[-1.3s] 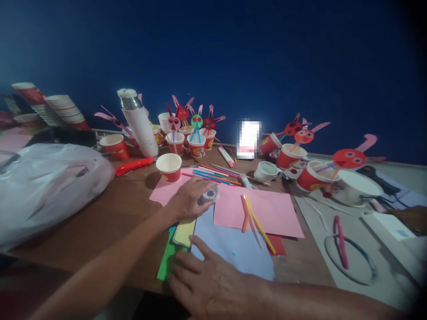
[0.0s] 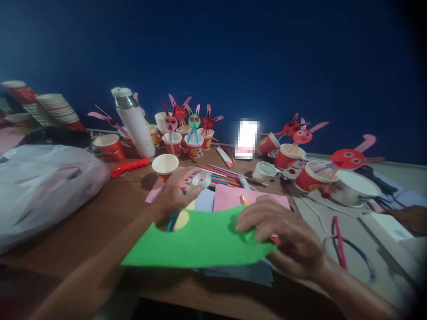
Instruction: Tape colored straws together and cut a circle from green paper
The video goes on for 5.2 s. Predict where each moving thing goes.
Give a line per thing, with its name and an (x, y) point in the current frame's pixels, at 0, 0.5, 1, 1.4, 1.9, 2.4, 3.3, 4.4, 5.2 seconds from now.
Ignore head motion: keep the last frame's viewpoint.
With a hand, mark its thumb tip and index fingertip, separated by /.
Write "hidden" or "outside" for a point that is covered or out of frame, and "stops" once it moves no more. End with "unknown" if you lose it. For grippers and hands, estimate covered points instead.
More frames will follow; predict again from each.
clear tape roll: (201, 180) (199, 176) (194, 171) (187, 164) (186, 167) (187, 171) (217, 164) stops
green paper sheet: (207, 242) (213, 230) (212, 231) (211, 232) (211, 230) (224, 197) (211, 226) (225, 218) (225, 221)
bunch of yellow and orange straws: (246, 203) (246, 203) (246, 203) (246, 203) (246, 203) (246, 203) (246, 203) (246, 203) (256, 212)
left hand: (200, 188)/(202, 171) (199, 183)/(198, 166) (193, 174)/(193, 160) (185, 165)/(187, 155) (182, 172)/(191, 160) (180, 173)/(193, 165) (218, 168)/(217, 160) (211, 226)/(218, 229) (211, 232)/(215, 235)
right hand: (258, 240)/(257, 247) (248, 226)/(244, 235) unknown

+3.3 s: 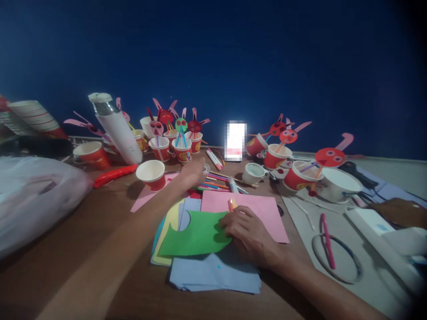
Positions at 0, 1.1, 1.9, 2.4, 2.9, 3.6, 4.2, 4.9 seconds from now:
green paper sheet: (199, 235) (213, 224) (214, 228) (208, 215) (209, 215) (215, 225) (213, 226) (205, 231)
rectangular pink paper sheet: (244, 209) (244, 209) (244, 209) (244, 209) (236, 230) (232, 250) (226, 251) (223, 242)
bunch of yellow and orange straws: (233, 207) (233, 207) (243, 217) (262, 200) (262, 207) (269, 207) (261, 205) (250, 208)
left hand: (207, 172)/(206, 164) (198, 234)/(205, 238) (199, 240)/(204, 243) (197, 230)/(200, 234) (196, 231)/(200, 234) (200, 241)/(205, 244) (205, 240)/(206, 240) (187, 210)/(187, 217)
right hand: (234, 230)/(229, 238) (236, 212)/(241, 194) (239, 214)/(234, 199) (259, 195)/(256, 189) (248, 204)/(248, 204) (239, 202)/(238, 202) (224, 228)/(222, 217) (225, 243)/(226, 245)

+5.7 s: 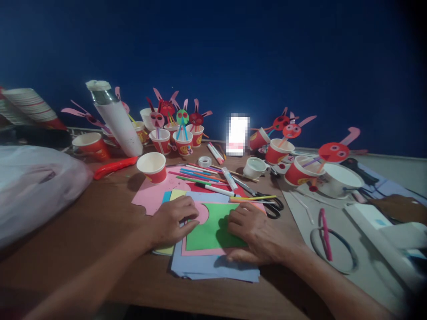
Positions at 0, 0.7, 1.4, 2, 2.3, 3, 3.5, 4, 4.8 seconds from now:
clear tape roll: (205, 162) (205, 162) (205, 162) (205, 162) (205, 162) (210, 157) (194, 238) (202, 235) (207, 234)
left hand: (196, 219)/(196, 221) (200, 236)/(197, 227) (198, 236)/(195, 227) (153, 173)/(153, 170) (205, 176)/(207, 177) (212, 161)/(210, 148) (190, 252)/(198, 219) (196, 245)/(209, 216) (204, 247)/(214, 217)
right hand: (226, 255)/(235, 237) (217, 263)/(210, 239) (224, 281)/(216, 254) (222, 274)/(216, 253) (221, 272)/(216, 252) (223, 266)/(218, 251) (221, 261)/(217, 249) (222, 260)/(217, 249) (238, 242)/(220, 228)

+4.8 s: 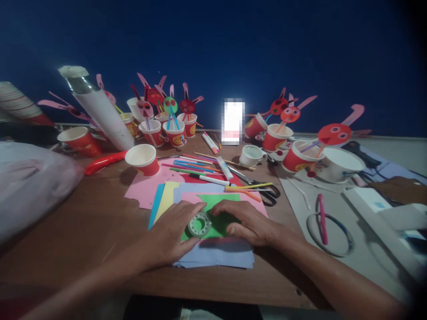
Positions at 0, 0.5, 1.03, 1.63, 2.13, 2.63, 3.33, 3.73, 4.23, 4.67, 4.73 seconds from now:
left hand: (197, 238)/(206, 207) (197, 236)/(206, 208) (199, 236)/(209, 209) (202, 237)/(209, 207) (194, 231)/(197, 200) (184, 233)/(192, 235) (195, 243)/(200, 238) (188, 234)/(193, 238) (188, 238)/(204, 226) stops
right hand: (228, 231)/(212, 218) (228, 211)/(215, 209) (228, 199)/(217, 201) (212, 244)/(206, 211) (208, 241)/(203, 214) (210, 237)/(202, 217) (207, 233)/(205, 217) (211, 236)/(206, 221) (210, 236)/(205, 222) (222, 218)/(212, 204) (224, 213)/(215, 204)

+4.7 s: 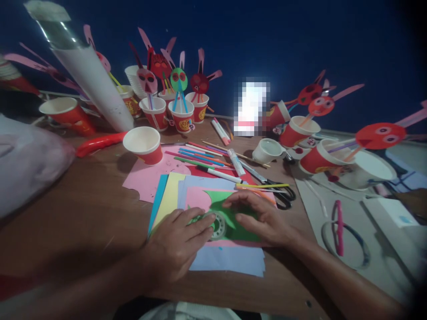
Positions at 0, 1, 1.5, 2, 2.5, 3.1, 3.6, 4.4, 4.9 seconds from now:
bunch of yellow and orange straws: (258, 188) (248, 186) (251, 189) (251, 193) (265, 173) (256, 177) (265, 183) stops
left hand: (197, 244)/(213, 232) (229, 270)/(225, 232) (228, 273)/(224, 230) (214, 248)/(223, 231) (226, 268)/(223, 229) (220, 255)/(223, 230) (217, 248)/(223, 229) (224, 263)/(224, 230) (224, 258)/(223, 230)
right hand: (238, 217)/(229, 206) (257, 188)/(251, 185) (261, 183)/(257, 185) (260, 185)/(259, 187) (274, 171)/(272, 170) (270, 169)/(268, 168) (246, 187)/(245, 190) (199, 152)/(199, 157) (170, 140)/(171, 143)

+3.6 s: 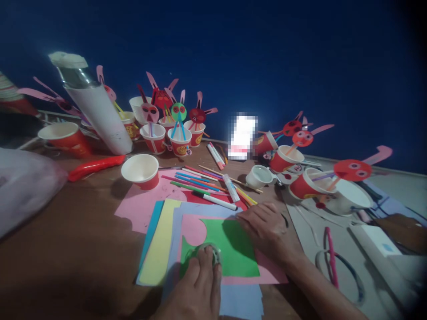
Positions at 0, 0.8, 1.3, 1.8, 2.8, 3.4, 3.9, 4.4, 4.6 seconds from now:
black pen: (170, 168) (170, 168) (167, 167) (206, 170) (252, 208) (249, 204) (250, 209) (254, 205) (262, 209)
left hand: (214, 288)/(220, 264) (221, 307)/(220, 265) (221, 300)/(220, 265) (213, 301)/(220, 266) unknown
right hand: (242, 217)/(241, 219) (197, 181)/(196, 185) (169, 166)/(169, 168) (218, 185)/(212, 179) (250, 213)/(243, 206) (247, 209)/(244, 213) (251, 212)/(243, 204) (255, 211)/(247, 201) (252, 205)/(250, 192)

